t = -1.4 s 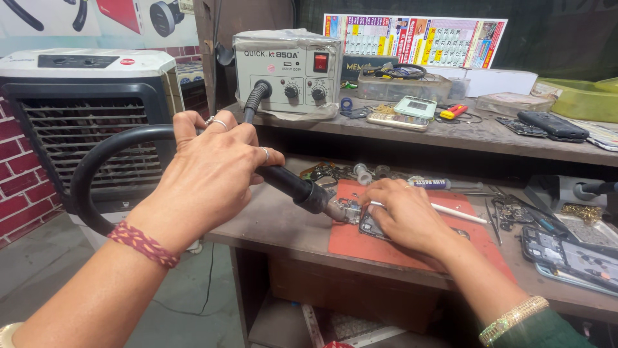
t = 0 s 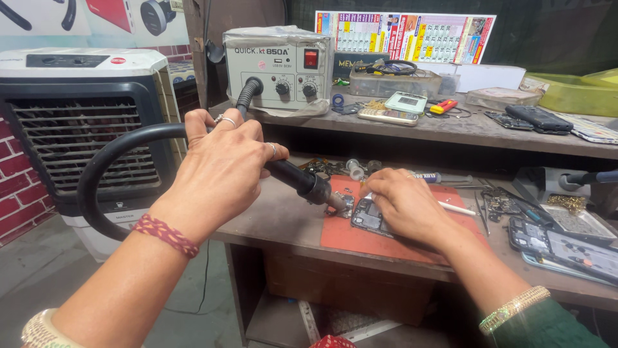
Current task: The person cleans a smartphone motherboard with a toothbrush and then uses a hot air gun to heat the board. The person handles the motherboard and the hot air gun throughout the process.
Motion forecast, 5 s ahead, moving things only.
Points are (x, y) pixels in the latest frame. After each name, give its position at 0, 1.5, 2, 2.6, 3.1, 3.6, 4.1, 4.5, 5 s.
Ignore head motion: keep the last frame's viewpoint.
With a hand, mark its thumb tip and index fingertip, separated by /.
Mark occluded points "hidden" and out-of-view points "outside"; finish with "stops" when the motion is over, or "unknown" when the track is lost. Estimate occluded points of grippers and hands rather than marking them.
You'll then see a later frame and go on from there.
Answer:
black hot air gun with hose: (278, 170) (260, 175) (255, 174) (255, 173) (257, 174) (256, 134) (253, 68) (232, 53) outside
left hand: (257, 167)/(280, 157) (241, 178)/(260, 160) (235, 174)/(255, 159) (236, 174)/(255, 159) (236, 172)/(257, 157) (234, 135)/(255, 119) (229, 70)/(244, 44) (216, 54)/(220, 31) outside
right hand: (379, 196)/(367, 194) (368, 196)/(359, 194) (366, 198)/(354, 197) (367, 197)/(355, 195) (367, 199)/(353, 197) (374, 172)/(362, 171) (374, 126)/(371, 122) (347, 72)/(340, 70) (292, 16)/(280, 8)

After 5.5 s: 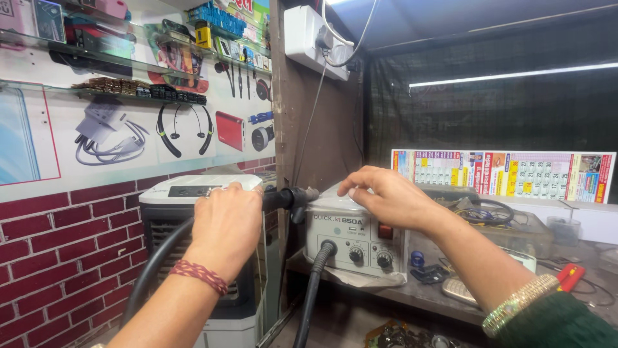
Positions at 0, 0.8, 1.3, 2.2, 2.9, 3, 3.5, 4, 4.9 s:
black hot air gun with hose: (267, 201) (274, 210) (284, 208) (290, 207) (269, 209) (272, 213) (279, 221) (280, 229) (267, 221)
left hand: (246, 207)/(251, 201) (255, 219)/(257, 222) (270, 218)/(271, 219) (275, 224)/(278, 215) (254, 219)/(255, 214) (256, 224)/(257, 220) (263, 241)/(264, 239) (257, 256)/(267, 236) (244, 234)/(258, 213)
right hand: (355, 194)/(345, 195) (348, 208)/(339, 208) (349, 212)/(339, 212) (355, 223)/(345, 221) (352, 229)/(341, 224) (350, 230)/(340, 225) (353, 238)/(345, 235) (352, 245)/(343, 238) (352, 244)/(345, 237)

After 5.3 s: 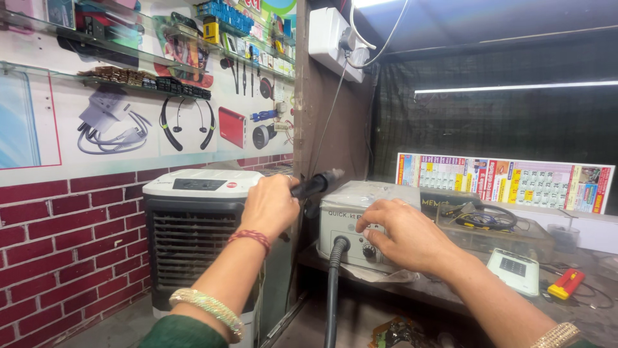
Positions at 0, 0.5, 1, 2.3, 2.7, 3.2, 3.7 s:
black hot air gun with hose: (302, 189) (307, 200) (311, 201) (290, 210) stops
left hand: (292, 200)/(297, 182) (293, 216)/(299, 200) (301, 219)/(305, 196) outside outside outside outside
right hand: (368, 236)/(361, 230) (366, 235)/(358, 230) (367, 237)/(359, 231) outside outside outside outside

